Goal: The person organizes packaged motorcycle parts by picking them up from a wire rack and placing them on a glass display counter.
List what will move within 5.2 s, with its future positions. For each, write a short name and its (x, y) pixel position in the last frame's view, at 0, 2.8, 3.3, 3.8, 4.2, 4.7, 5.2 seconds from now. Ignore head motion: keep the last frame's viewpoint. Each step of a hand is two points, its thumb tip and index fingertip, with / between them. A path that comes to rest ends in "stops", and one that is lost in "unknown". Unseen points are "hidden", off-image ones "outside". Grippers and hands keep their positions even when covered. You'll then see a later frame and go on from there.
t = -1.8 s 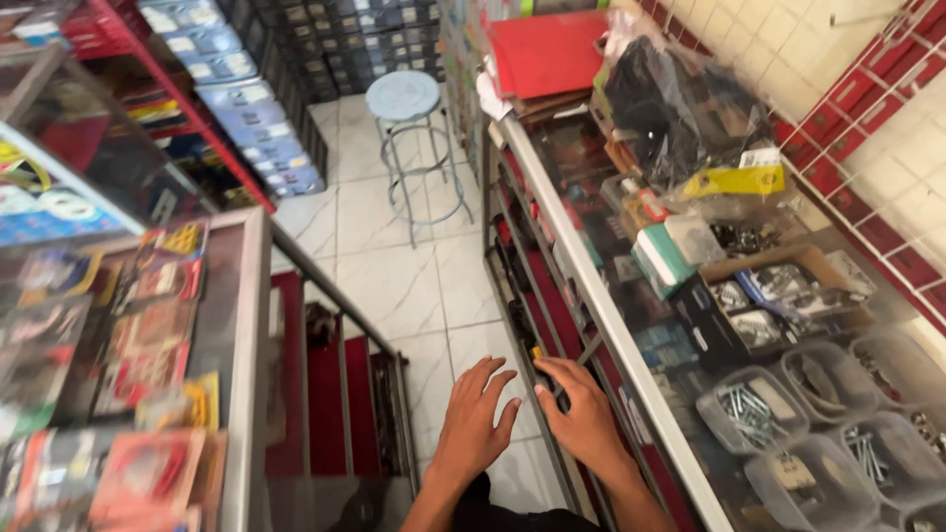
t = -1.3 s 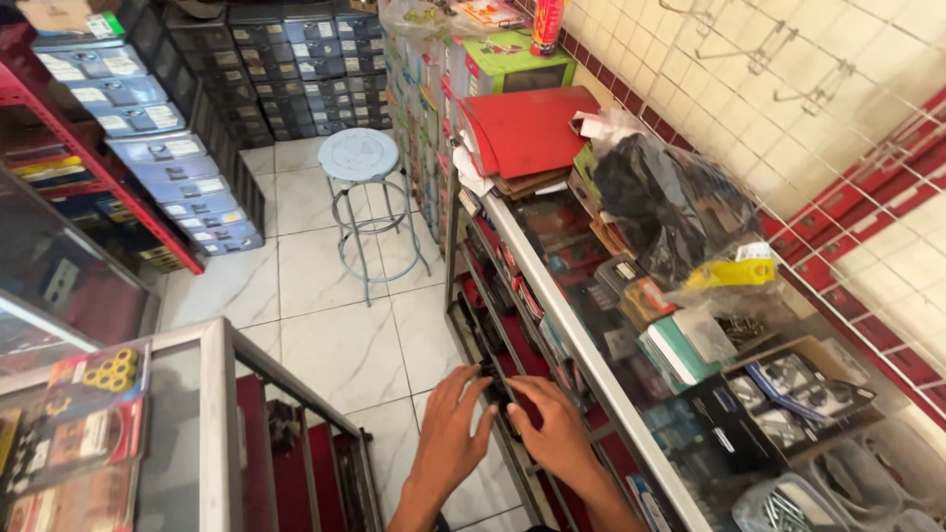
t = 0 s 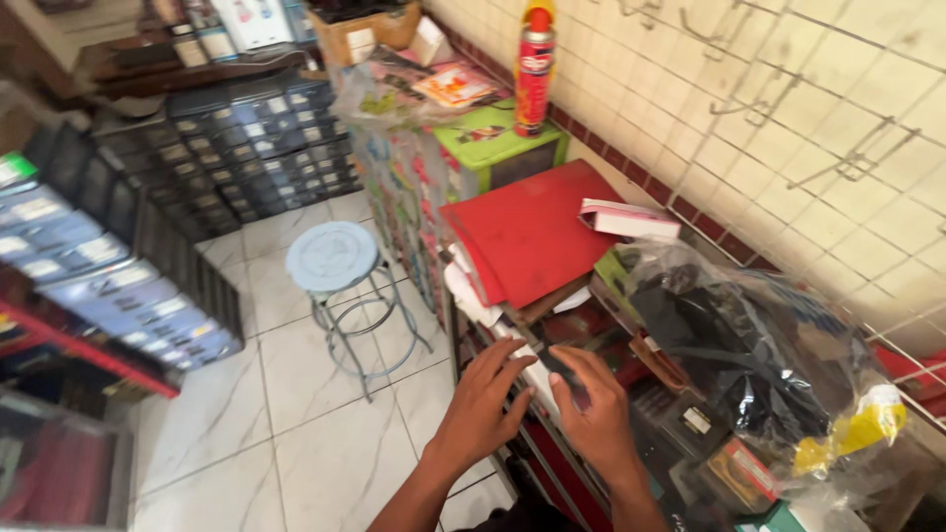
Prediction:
red motorcycle hook in grey blister pack: hidden hidden hidden outside (649, 115) (523, 192) (416, 259)

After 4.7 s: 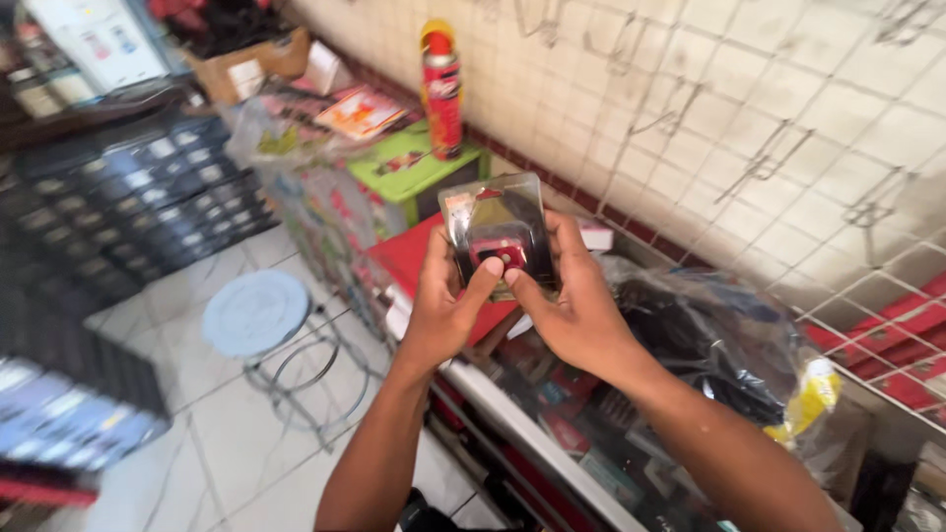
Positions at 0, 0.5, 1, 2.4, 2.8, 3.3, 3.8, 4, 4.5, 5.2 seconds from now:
red motorcycle hook in grey blister pack: (500, 239) (395, 358) outside outside hidden hidden hidden hidden hidden hidden
left hand: (497, 264)/(483, 226) (399, 385)/(373, 346) outside unknown
right hand: (510, 275)/(518, 221) (418, 389)/(413, 339) outside outside unknown

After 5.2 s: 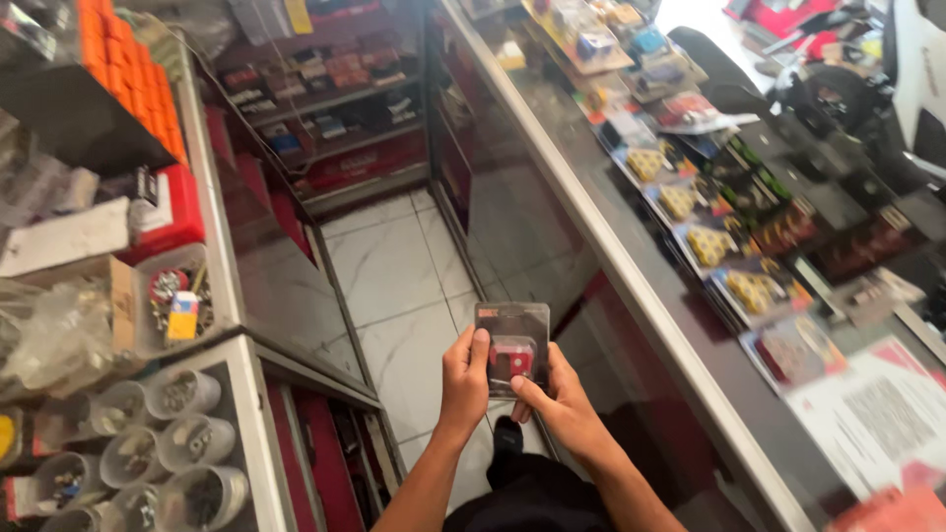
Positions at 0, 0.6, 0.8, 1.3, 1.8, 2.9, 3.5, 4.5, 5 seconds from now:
red motorcycle hook in grey blister pack: (511, 352) (524, 212) (531, 187) (504, 129) (443, 70) (377, 5) outside outside outside
left hand: (482, 328)/(502, 340) (496, 216)/(512, 234) (504, 194)/(521, 212) (483, 140)/(498, 156) (428, 78)/(444, 94) (363, 18)/(379, 42) outside outside outside
right hand: (513, 377)/(514, 351) (524, 232)/(525, 223) (532, 206)/(531, 193) (507, 142)/(505, 132) (439, 86)/(446, 75) (391, 3)/(381, 6) outside outside outside

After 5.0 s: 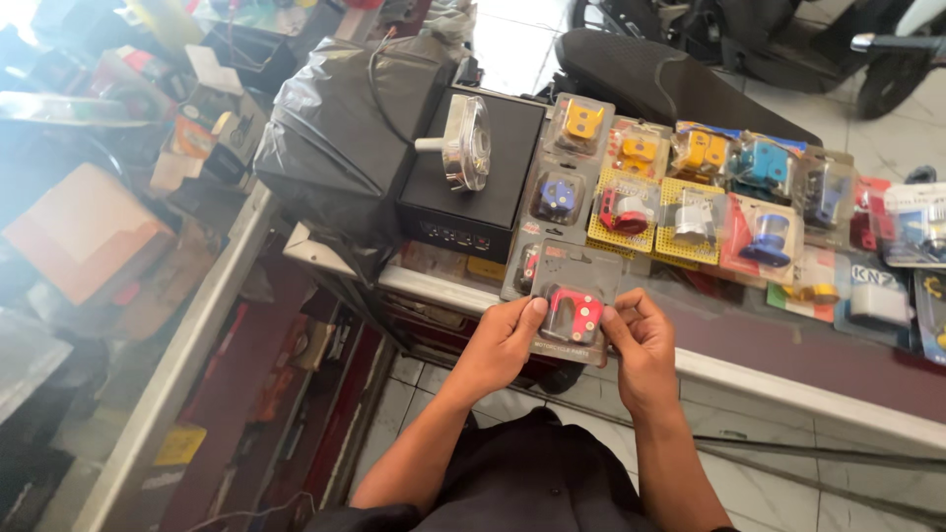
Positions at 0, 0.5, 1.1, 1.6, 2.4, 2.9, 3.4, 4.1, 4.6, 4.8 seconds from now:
red motorcycle hook in grey blister pack: (573, 304) (585, 296) (559, 274) (550, 263) stops
left hand: (542, 299)/(545, 326) (550, 302)/(548, 290) (545, 311)/(525, 261) (541, 309)/(515, 254) (543, 310)/(518, 258) (540, 312)/(514, 261) (527, 318)/(512, 291) (575, 349)/(573, 341) (841, 478)/(873, 447) outside
right hand: (608, 309)/(611, 314) (622, 311)/(625, 313) (591, 285)/(593, 289) (580, 271)/(580, 274) (583, 275)/(579, 273) (587, 280)/(581, 274) (604, 302)/(601, 291) (634, 351)/(638, 336) (876, 488)/(903, 461) outside

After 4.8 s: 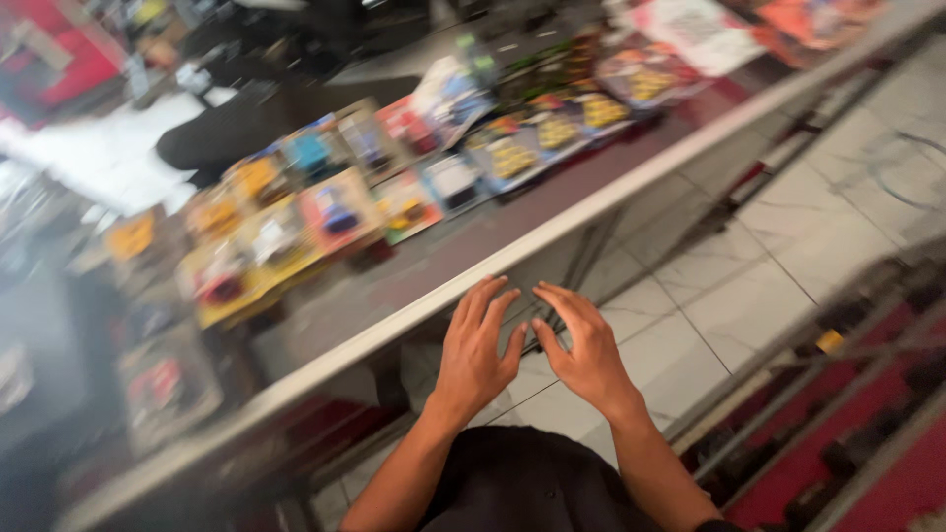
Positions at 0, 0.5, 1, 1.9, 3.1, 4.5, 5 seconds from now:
left hand: (522, 326)/(515, 291) (709, 316)/(727, 284) (776, 270)/(799, 236) (935, 198)/outside outside outside outside
right hand: (537, 322)/(538, 288) (710, 325)/(724, 298) (790, 273)/(807, 250) (940, 203)/(932, 193) outside outside outside

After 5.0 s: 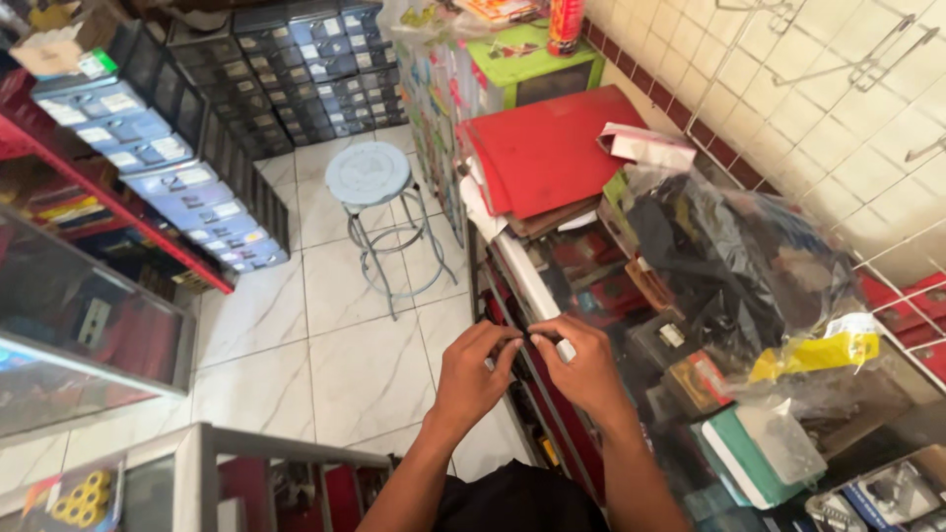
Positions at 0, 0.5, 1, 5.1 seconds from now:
left hand: (518, 342)/(517, 333) (535, 243)/(539, 221) (558, 174)/(569, 149) unknown
right hand: (535, 336)/(534, 325) (548, 246)/(550, 236) (609, 154)/(609, 143) unknown

